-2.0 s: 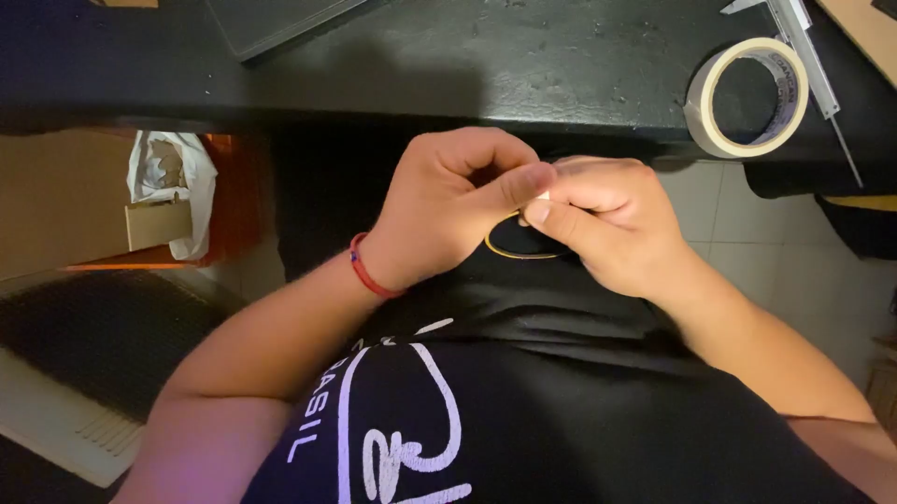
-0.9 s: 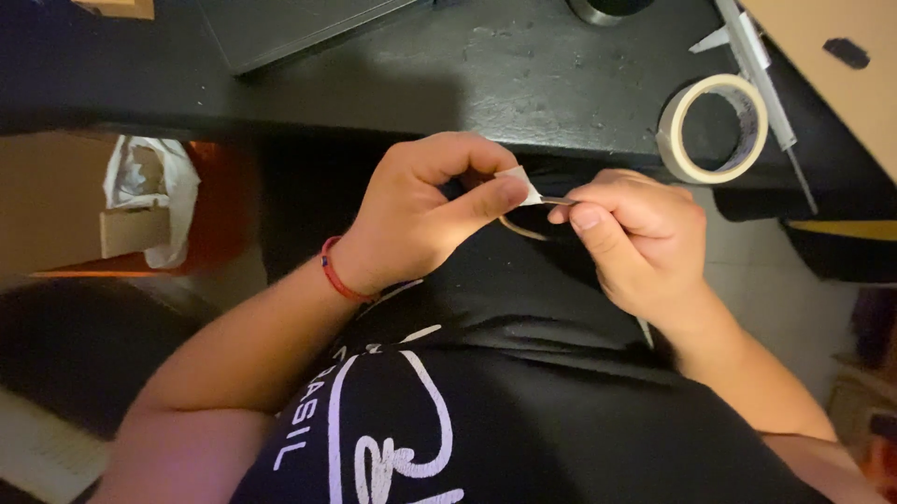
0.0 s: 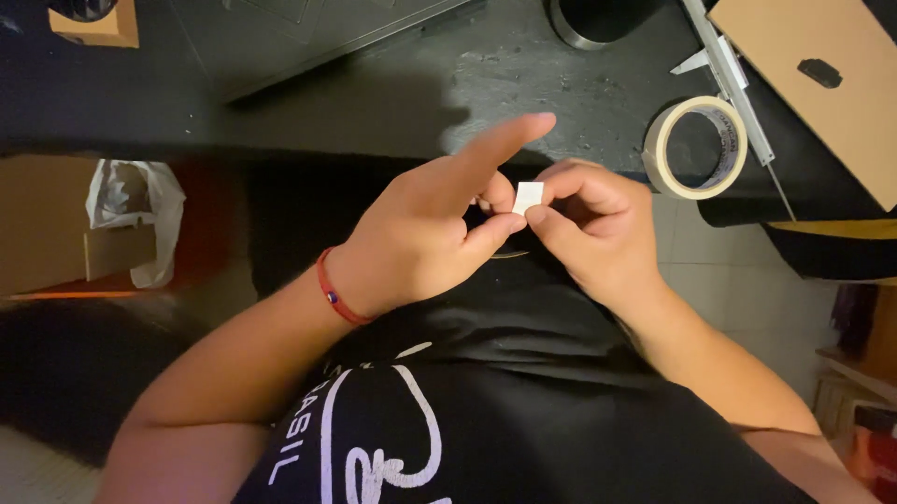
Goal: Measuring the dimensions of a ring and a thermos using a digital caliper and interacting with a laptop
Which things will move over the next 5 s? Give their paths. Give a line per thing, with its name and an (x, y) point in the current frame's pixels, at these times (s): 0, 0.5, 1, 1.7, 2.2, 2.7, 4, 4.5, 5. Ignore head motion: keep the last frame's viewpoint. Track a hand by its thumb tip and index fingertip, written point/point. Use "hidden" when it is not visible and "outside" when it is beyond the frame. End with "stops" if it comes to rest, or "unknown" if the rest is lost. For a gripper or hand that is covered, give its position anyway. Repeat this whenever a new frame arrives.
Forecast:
thin wooden ring with tape tag: (516, 228) (502, 191) (513, 167) (470, 173) (469, 120) (447, 147) (506, 116) stops
metal caliper: (733, 81) (733, 81) (733, 81) (742, 60) (751, 53) (770, 79) (537, 156) stops
left hand: (507, 223)/(537, 127) (499, 178)/(503, 180) (509, 127)/(512, 130) (435, 177)/(448, 140) (434, 132)/(440, 70) (425, 128)/(431, 122) (427, 160)/(424, 174) (420, 158)/(412, 187) (425, 160)/(418, 177)
right hand: (529, 205)/(531, 211) (521, 173)/(523, 185) (592, 138)/(576, 127) (723, 97)/(746, 50) (748, 91)/(783, 46) (757, 110)/(761, 70) (563, 237)/(522, 133) (550, 249)/(534, 133) (554, 251)/(543, 135)

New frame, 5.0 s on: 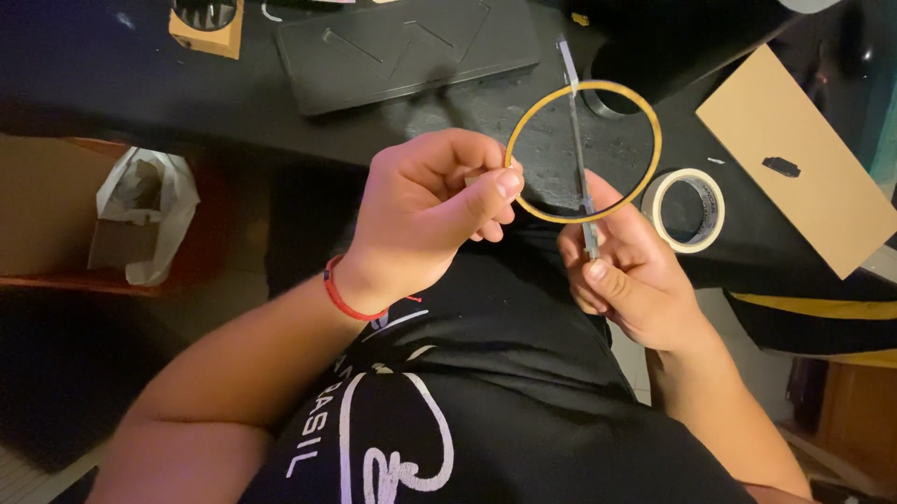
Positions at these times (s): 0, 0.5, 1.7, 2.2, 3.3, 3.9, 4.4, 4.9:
thin wooden ring with tape tag: (583, 151) (562, 157) (501, 186) (472, 164) (470, 153) stops
metal caliper: (584, 193) (594, 160) (580, 187) (586, 178) (510, 148) (516, 152) stops
left hand: (515, 177)/(502, 191) (503, 184)/(501, 193) (492, 141)/(507, 105) (440, 165)/(464, 93) (407, 131)/(414, 126) (420, 139)/(424, 133) stops
right hand: (592, 270)/(588, 176) (597, 226)/(591, 166) (581, 230)/(615, 205) (582, 226)/(613, 201) (548, 178)/(562, 162) (548, 170)/(568, 167) (551, 175)/(568, 168) (555, 172)/(569, 164)

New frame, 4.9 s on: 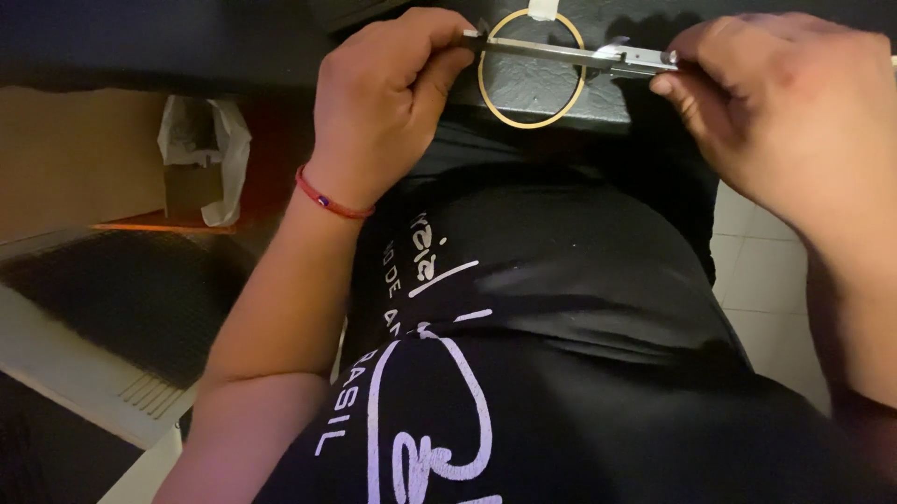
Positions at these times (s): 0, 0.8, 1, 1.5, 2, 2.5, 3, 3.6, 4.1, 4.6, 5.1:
metal caliper: (603, 59) (605, 56) (608, 54) (607, 52) (604, 53) (604, 54) (609, 52) (605, 54) (607, 53) (606, 51) (613, 7)
left hand: (462, 50)/(466, 42) (462, 48)/(465, 44) (457, 43)/(461, 47) (455, 47)/(458, 45) (461, 48)/(464, 47) (465, 49)/(466, 50) (463, 47)/(464, 44) (469, 48)/(469, 46) (471, 46)/(468, 46) (467, 49)/(471, 46) (464, 25)/(473, 5)
right hand: (658, 73)/(682, 59) (660, 71)/(692, 61) (665, 69)/(700, 65) (669, 69)/(696, 57) (665, 69)/(685, 58) (666, 69)/(689, 54) (671, 69)/(689, 51) (663, 70)/(684, 55) (669, 69)/(689, 54) (673, 73)/(694, 53) (690, 59)/outside

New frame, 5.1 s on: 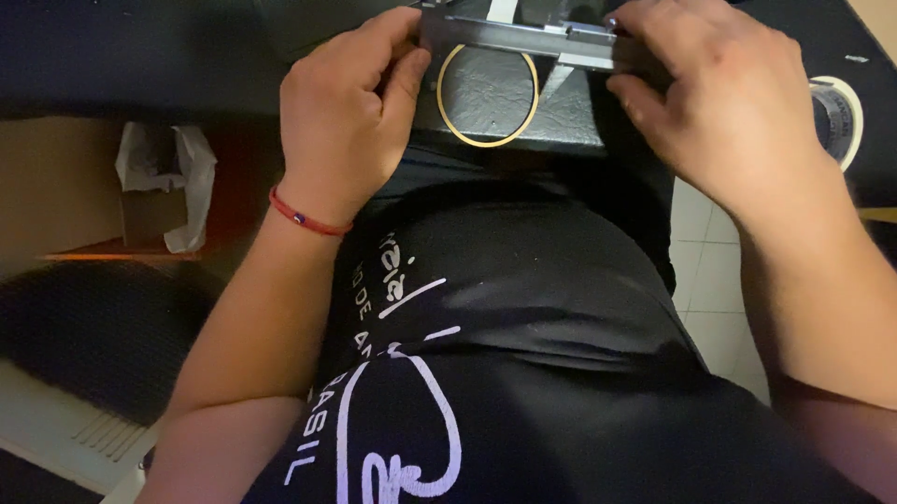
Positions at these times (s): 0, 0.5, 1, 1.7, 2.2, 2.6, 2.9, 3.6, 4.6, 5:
thin wooden ring with tape tag: (488, 91) (488, 91) (488, 91) (488, 91) (498, 122) (484, 138) (480, 110) (486, 131) (490, 102) (471, 112)
metal caliper: (554, 42) (554, 37) (555, 66) (566, 151) (616, 163) (667, 120) (702, 45) (708, 273) (770, 110) (649, 166)
masking tape roll: (830, 126) (830, 126) (830, 126) (830, 126) (830, 126) (833, 133) (677, 221) (662, 236) (795, 69) (799, 69)
left hand: (418, 59)/(425, 40) (417, 56)/(423, 25) (418, 73)/(420, 52) (428, 126)/(451, 105) (458, 87)/(474, 92) (423, 136)/(466, 112) (444, 117)/(454, 79) (465, 122)/(461, 97) (445, 74)/(461, 37) (444, 66)/(436, 77)
right hand: (627, 86)/(623, 20) (628, 83)/(622, 9) (629, 92)/(631, 59) (629, 154)/(618, 129) (677, 162)/(663, 147) (699, 182)/(706, 149) (726, 95)/(738, 67) (700, 293)/(700, 256) (791, 152)/(799, 100) (685, 225)/(683, 138)

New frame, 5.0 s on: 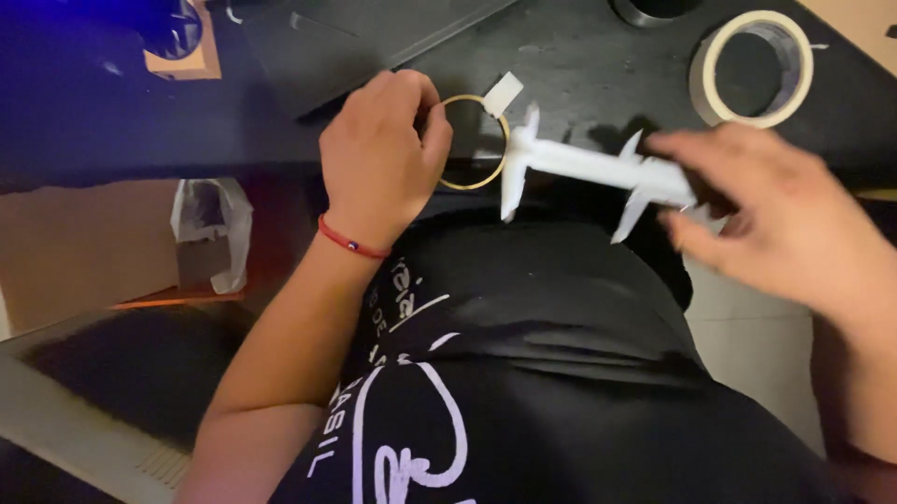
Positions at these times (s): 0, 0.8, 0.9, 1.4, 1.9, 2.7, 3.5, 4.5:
thin wooden ring with tape tag: (464, 143) (518, 167) (520, 170) (525, 178) (521, 170) (523, 177) (516, 178) (519, 190)
metal caliper: (628, 174) (581, 199) (585, 200) (593, 208) (592, 195) (593, 207) stops
left hand: (432, 109)/(426, 118) (463, 166)/(480, 154) (454, 170)/(478, 149) (462, 187)/(501, 169) (464, 202)/(495, 162) (458, 208)/(493, 174) (454, 204)/(486, 170) (455, 204)/(481, 177)
right hand: (670, 224)/(655, 145) (641, 221)/(608, 172) (645, 216)/(610, 171) (647, 213)/(616, 176) (642, 197)/(634, 139) (675, 208)/(634, 144) (668, 220)/(641, 136) (671, 217)/(642, 134)

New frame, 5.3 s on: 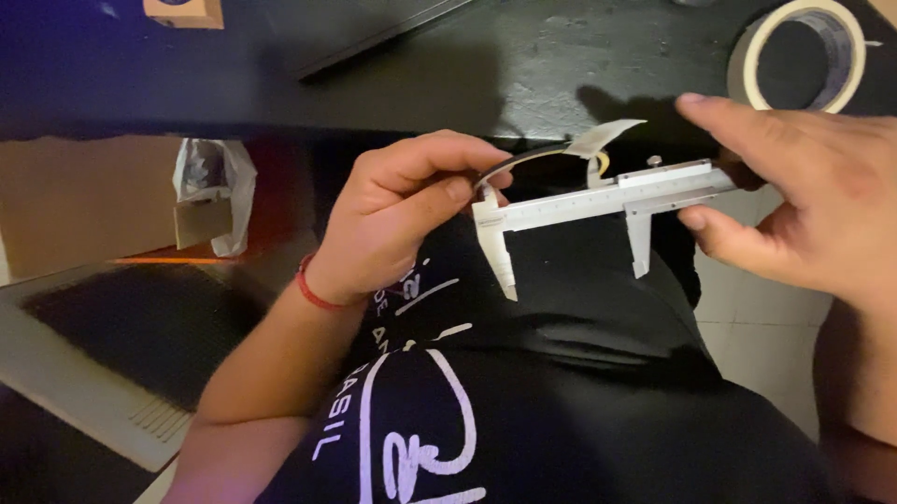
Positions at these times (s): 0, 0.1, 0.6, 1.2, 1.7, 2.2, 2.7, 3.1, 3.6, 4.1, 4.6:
thin wooden ring with tape tag: (542, 168) (543, 168) (549, 166) (547, 170) (550, 166) (563, 140) (574, 143) (576, 137) (566, 155) (563, 157) (563, 147)
metal caliper: (617, 197) (620, 196) (623, 193) (629, 192) (627, 194) (628, 171) (639, 174) (646, 174) (637, 188) (639, 185) (654, 191)
left hand: (473, 185)/(501, 162) (473, 183)/(501, 157) (478, 177)/(505, 151) (469, 175)/(498, 166) (471, 165)/(496, 156) (473, 139)/(495, 116) (483, 146)/(510, 127) (489, 145)/(501, 115) (508, 160)/(511, 136) (491, 163)/(510, 141) (505, 167)/(511, 144)
right hand: (683, 201)/(692, 101) (689, 204)/(699, 98) (696, 205)/(717, 85) (721, 181)/(784, 79) (718, 186)/(797, 84) (728, 158)/(801, 52) (722, 208)/(814, 42) (721, 207)/(826, 38) (729, 197)/(824, 62) (745, 204)/(773, 91) (740, 217)/(787, 69)

